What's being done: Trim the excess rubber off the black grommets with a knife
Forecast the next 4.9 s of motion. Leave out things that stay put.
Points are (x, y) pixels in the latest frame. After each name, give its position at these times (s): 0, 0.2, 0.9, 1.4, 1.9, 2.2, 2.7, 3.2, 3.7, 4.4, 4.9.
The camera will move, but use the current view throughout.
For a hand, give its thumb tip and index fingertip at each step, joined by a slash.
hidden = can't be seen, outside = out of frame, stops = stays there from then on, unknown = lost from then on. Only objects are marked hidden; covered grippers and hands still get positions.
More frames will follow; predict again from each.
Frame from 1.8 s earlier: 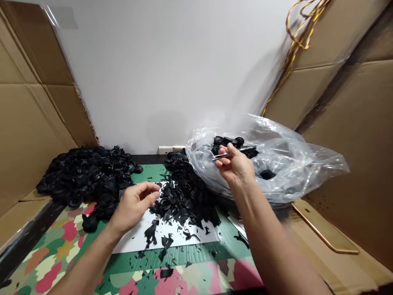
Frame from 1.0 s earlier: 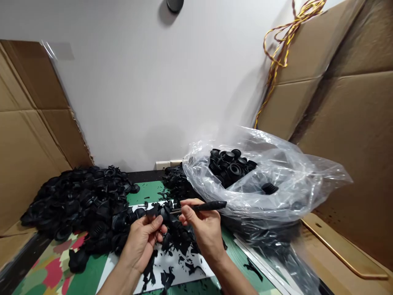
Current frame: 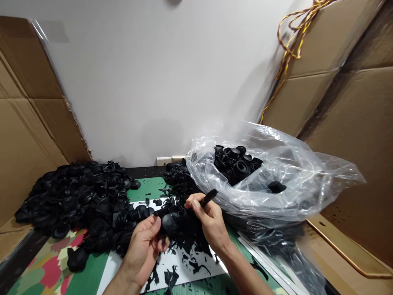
black-handled trimming knife: (206, 199) (188, 209) (180, 214) (205, 194) (183, 215) (208, 193) (203, 205) (191, 219) (184, 216) (197, 203) (192, 212)
black ribbed rubber grommet: (169, 224) (169, 231) (171, 234) (177, 225) (172, 223) (175, 228) (168, 217) (171, 221) (172, 231) (167, 214) (168, 217)
left hand: (167, 218)/(162, 226) (169, 220)/(167, 229) (176, 232)/(178, 231) (179, 228)/(174, 215) (177, 230)/(171, 215) (177, 233)/(173, 219) (168, 211)/(167, 224) (176, 224)/(170, 216) (181, 233)/(182, 232) (171, 215)/(170, 209) (165, 213)/(168, 209)
right hand: (192, 200)/(189, 204) (178, 217)/(172, 213) (177, 219)/(176, 229) (196, 196)/(193, 201) (175, 219)/(173, 221) (198, 196)/(199, 204) (189, 203)/(184, 202) (176, 218)/(174, 223) (177, 213)/(180, 227) (190, 198)/(186, 204) (181, 209)/(179, 217)

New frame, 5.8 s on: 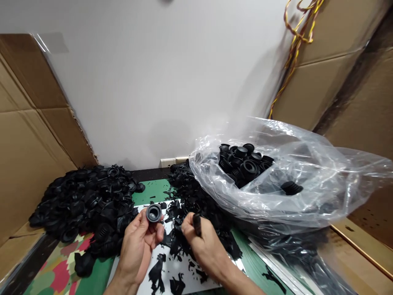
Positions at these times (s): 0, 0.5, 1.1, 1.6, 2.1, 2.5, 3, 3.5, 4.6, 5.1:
black-handled trimming knife: (197, 225) (181, 229) (176, 234) (195, 220) (174, 237) (201, 209) (199, 216) (194, 221) (193, 218) (180, 226)
black ribbed rubber grommet: (154, 214) (168, 219) (167, 223) (164, 221) (166, 222) (160, 222) (163, 222) (167, 223) (167, 224) (166, 226)
left hand: (154, 209)/(156, 214) (165, 217)/(167, 214) (171, 224)/(167, 215) (160, 214)/(168, 223) (167, 219)/(166, 217) (157, 216)/(165, 221) (160, 215)/(169, 217) (165, 215)/(170, 226) (162, 216)/(169, 229) (163, 218)/(165, 234)
right hand: (182, 222)/(188, 235) (174, 228)/(169, 229) (181, 237)/(179, 237) (184, 217)/(184, 230) (176, 238)/(172, 241) (194, 207)/(198, 219) (187, 212)/(185, 222) (180, 221)/(176, 226) (183, 223)/(189, 232) (172, 229)/(173, 241)

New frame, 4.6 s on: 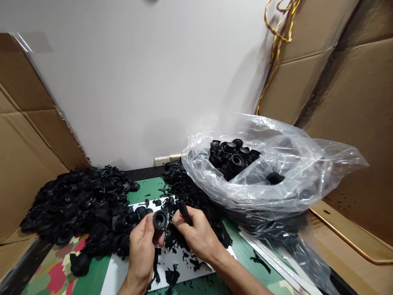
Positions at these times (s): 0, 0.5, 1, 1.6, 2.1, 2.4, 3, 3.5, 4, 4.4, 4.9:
black-handled trimming knife: (185, 213) (173, 221) (171, 219) (184, 203) (176, 204) (173, 203) (176, 207) (180, 205) (176, 214) (166, 235) (176, 217)
black ribbed rubber grommet: (160, 220) (159, 222) (158, 220) (151, 218) (153, 218) (152, 218) (155, 219) (159, 218) (157, 219) (156, 222) (151, 221)
left hand: (154, 212)/(163, 225) (156, 215)/(159, 230) (153, 214)/(157, 220) (150, 211)/(155, 218) (149, 213)/(158, 212) (150, 213)/(157, 217) (152, 211)/(159, 218) (154, 210)/(160, 212) (154, 211)/(159, 208) (156, 212)/(157, 226) (144, 210)/(157, 212)
right hand: (176, 218)/(181, 226) (165, 224)/(166, 236) (173, 230)/(172, 230) (172, 210)/(177, 214) (160, 212)/(158, 213) (157, 214)/(158, 217) (158, 213)/(161, 214) (163, 213)/(162, 213) (163, 219)/(160, 220) (164, 233)/(153, 239) (162, 222)/(163, 220)

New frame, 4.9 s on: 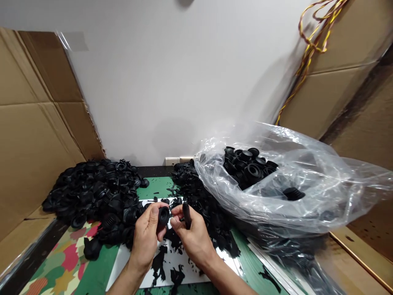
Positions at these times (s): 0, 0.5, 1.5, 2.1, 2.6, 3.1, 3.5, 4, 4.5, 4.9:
black-handled trimming knife: (187, 216) (181, 214) (191, 207) (169, 249) (194, 208) (191, 209) (193, 206) stops
black ribbed rubber grommet: (163, 216) (169, 219) (169, 219) (167, 216) (166, 216) (167, 215) (171, 217) (176, 212) stops
left hand: (158, 205)/(168, 208) (166, 209)/(172, 213) (167, 206)/(174, 213) (164, 206)/(170, 211) (162, 205)/(170, 209) (163, 204)/(169, 206) (167, 205)/(172, 208) (172, 218)/(178, 223) (174, 220)/(176, 230) (160, 218)/(161, 226)
right hand: (173, 219)/(173, 217) (175, 228)/(176, 224) (186, 209)/(188, 217) (178, 226)/(171, 232) (189, 207)/(191, 213) (175, 211)/(178, 217) (174, 211)/(175, 217) (176, 208)/(179, 217) (182, 215)/(183, 220) (183, 212)/(185, 219)

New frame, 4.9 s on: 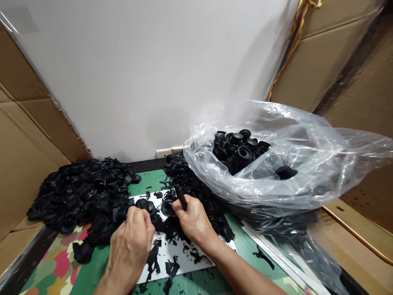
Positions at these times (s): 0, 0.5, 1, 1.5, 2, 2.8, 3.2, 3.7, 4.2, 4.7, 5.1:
black-handled trimming knife: (182, 199) (187, 196) (184, 200) (184, 202) (184, 205) (185, 201) (186, 203) (192, 200) (188, 196) (190, 201) (192, 193)
black ribbed rubber grommet: (168, 207) (159, 204) (158, 207) (158, 209) (161, 212) (162, 209) (163, 208) (169, 203) (166, 204) (170, 203) (170, 200)
left hand: (148, 217)/(150, 225) (157, 208)/(155, 202) (156, 216)/(154, 209) (157, 215)/(162, 216) (155, 215)/(162, 227) (152, 213)/(150, 234) (158, 213)/(166, 219) (149, 215)/(155, 224) (160, 212)/(168, 212) (155, 211)/(159, 220) (162, 212)/(166, 211)
right hand: (173, 206)/(175, 214) (166, 202)/(165, 202) (163, 212)/(163, 202) (162, 213)/(165, 204) (158, 219)/(162, 207) (166, 208)/(163, 202) (165, 208)/(164, 201) (173, 202)/(171, 197) (168, 203)/(167, 198) (176, 199)/(172, 196) (170, 199)/(171, 195)

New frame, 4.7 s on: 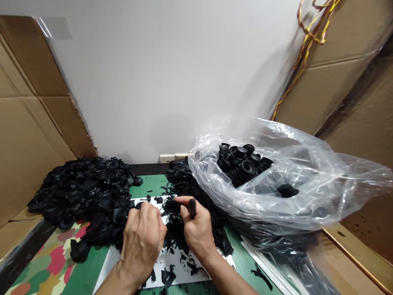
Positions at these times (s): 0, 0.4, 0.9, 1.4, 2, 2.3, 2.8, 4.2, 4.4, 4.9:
black-handled trimming knife: (192, 208) (195, 200) (188, 212) (193, 200) (192, 203) (192, 201) (188, 209) (197, 196) (191, 199) (188, 200)
left hand: (158, 214)/(161, 224) (165, 215)/(170, 215) (167, 215)/(170, 224) (164, 211)/(170, 210) (156, 209)/(160, 216) (164, 213)/(170, 214) (156, 212)/(161, 218) (159, 208)/(161, 206) (157, 210)/(159, 207) (160, 217)/(165, 215)
right hand: (179, 205)/(175, 201) (174, 203)/(174, 200) (177, 207)/(172, 203) (176, 206)/(172, 202) (177, 207)/(171, 203) (175, 208)/(170, 204) (177, 208)/(170, 205) (180, 200)/(174, 198) (176, 207)/(169, 204) (174, 211)/(167, 210)

